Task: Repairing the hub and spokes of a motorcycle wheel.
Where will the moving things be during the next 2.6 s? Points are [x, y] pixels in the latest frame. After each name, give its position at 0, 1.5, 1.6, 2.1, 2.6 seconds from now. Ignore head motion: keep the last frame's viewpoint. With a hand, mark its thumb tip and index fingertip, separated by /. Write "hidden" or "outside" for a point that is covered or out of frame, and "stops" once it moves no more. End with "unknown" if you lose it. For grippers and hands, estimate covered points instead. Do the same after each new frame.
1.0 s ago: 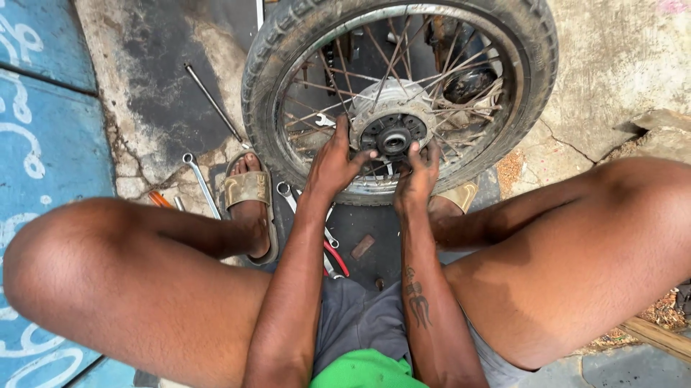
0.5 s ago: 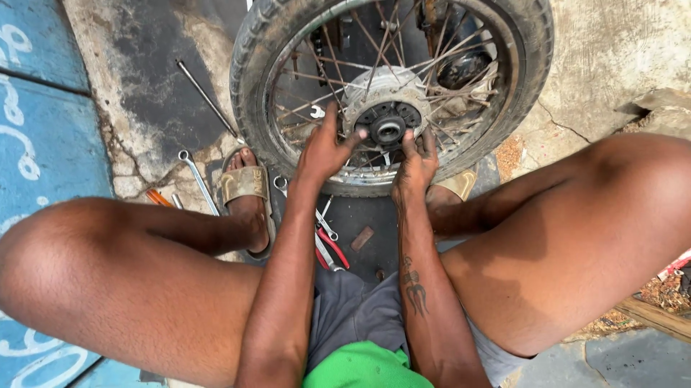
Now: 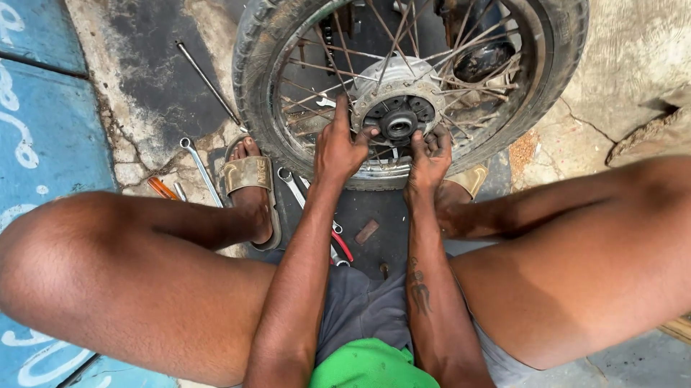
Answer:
spoked motorcycle wheel with sprocket hub: [402, 78] [404, 73] [408, 72] [401, 73] [393, 65]
left hand: [378, 129]/[344, 94] [390, 125]/[345, 93] [389, 124]/[348, 94] [391, 119]/[346, 94] [381, 108]/[337, 81]
right hand: [415, 131]/[427, 126] [422, 118]/[431, 123] [423, 117]/[432, 124] [422, 112]/[428, 122] [412, 105]/[429, 117]

